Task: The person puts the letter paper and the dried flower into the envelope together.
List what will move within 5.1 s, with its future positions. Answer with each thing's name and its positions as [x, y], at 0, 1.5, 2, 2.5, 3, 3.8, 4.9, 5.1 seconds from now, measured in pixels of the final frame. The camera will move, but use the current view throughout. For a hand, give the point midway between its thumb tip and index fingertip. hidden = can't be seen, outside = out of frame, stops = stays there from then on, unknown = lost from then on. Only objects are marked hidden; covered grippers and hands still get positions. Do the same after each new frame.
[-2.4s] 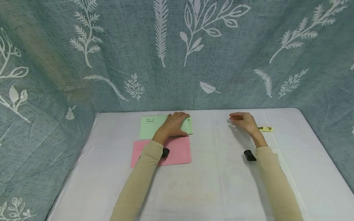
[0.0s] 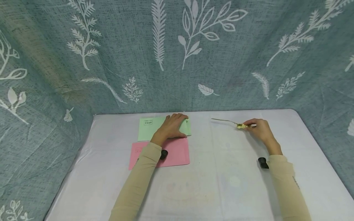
yellow dried flower with thin stem: [237, 125] [211, 124] [203, 123] [197, 123] [189, 124] stops
right hand: [235, 126] [209, 124] [202, 122] [195, 122] [188, 122] [185, 121] [183, 125] [182, 125]

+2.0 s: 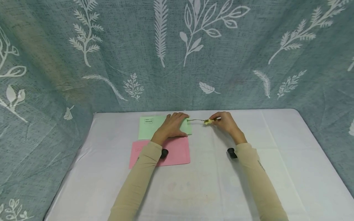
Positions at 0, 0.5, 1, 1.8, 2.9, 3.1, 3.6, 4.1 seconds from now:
yellow dried flower with thin stem: [204, 121] [198, 121] [190, 122] [189, 122] [189, 124] [188, 124] hidden hidden
right hand: [203, 120] [196, 120] [189, 120] [185, 119] [184, 123] [182, 122] [179, 123] [179, 124]

